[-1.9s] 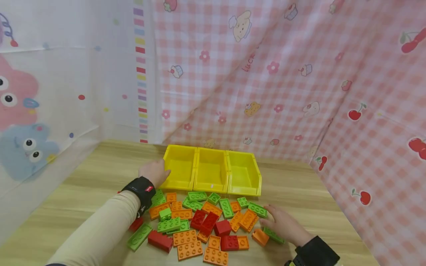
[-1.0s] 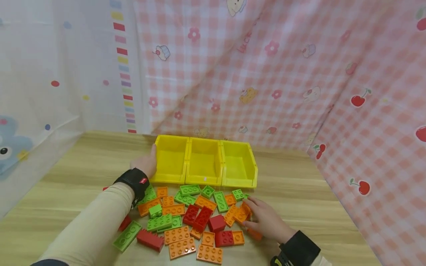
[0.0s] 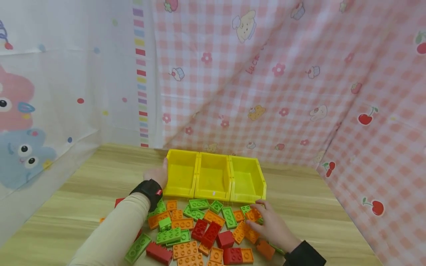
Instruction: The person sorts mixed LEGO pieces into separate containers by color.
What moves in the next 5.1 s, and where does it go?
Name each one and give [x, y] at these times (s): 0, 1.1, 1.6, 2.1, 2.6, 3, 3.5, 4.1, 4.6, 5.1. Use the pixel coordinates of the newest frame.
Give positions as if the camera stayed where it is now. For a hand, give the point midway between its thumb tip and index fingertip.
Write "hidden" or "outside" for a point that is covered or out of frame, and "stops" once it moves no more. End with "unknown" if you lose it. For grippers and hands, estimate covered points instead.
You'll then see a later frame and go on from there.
flat orange LEGO plate: [253, 215] [240, 192] stops
flat orange LEGO plate: [240, 232] [240, 232] [240, 232] [240, 232] [240, 232] [238, 233] [238, 224] [246, 184] [239, 180] [238, 185]
right hand: [244, 209] [234, 187] [234, 189] [241, 202] [240, 227] [233, 232] [234, 224] [240, 183] [234, 180] [231, 184]

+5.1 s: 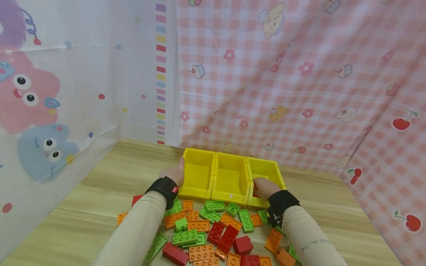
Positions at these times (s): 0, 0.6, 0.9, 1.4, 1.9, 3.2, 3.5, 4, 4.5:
flat orange LEGO plate: [274, 240] [274, 240] [274, 240] [274, 240] [274, 241] [266, 235] [265, 230] [266, 210] [263, 191]
right hand: [248, 187] [252, 189] [254, 195] [262, 217] [269, 231] [262, 231] [262, 227] [263, 208] [262, 191]

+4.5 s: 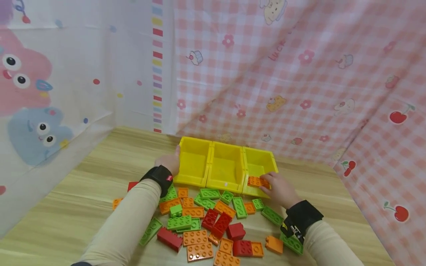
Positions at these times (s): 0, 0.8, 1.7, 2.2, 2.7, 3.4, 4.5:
flat orange LEGO plate: [258, 182] [256, 171] [253, 174] stops
right hand: [256, 182] [251, 170] unknown

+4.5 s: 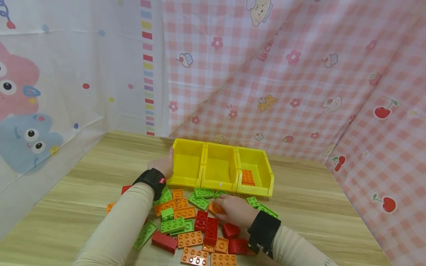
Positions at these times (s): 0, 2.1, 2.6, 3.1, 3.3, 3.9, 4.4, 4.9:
flat orange LEGO plate: [216, 208] hidden hidden hidden [244, 168] stops

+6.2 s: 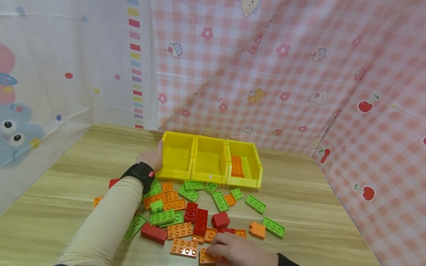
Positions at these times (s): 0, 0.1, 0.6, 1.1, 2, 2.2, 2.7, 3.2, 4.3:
flat orange LEGO plate: [210, 256] [214, 247] [242, 188] [246, 166] [242, 171] stops
right hand: [208, 255] [212, 246] [238, 187] [245, 168] [243, 169] [243, 171] [245, 174] [243, 183] [185, 233]

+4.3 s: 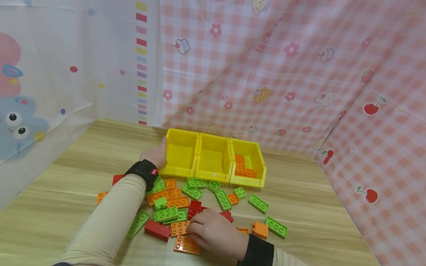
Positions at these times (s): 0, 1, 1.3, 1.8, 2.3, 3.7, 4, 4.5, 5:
flat orange LEGO plate: [188, 245] [182, 250] [179, 251] [197, 230] [244, 204] hidden hidden [244, 162] [244, 162]
right hand: [189, 231] [181, 249] [179, 249] [196, 229] [238, 202] [245, 160] [243, 160] [245, 161] [244, 165]

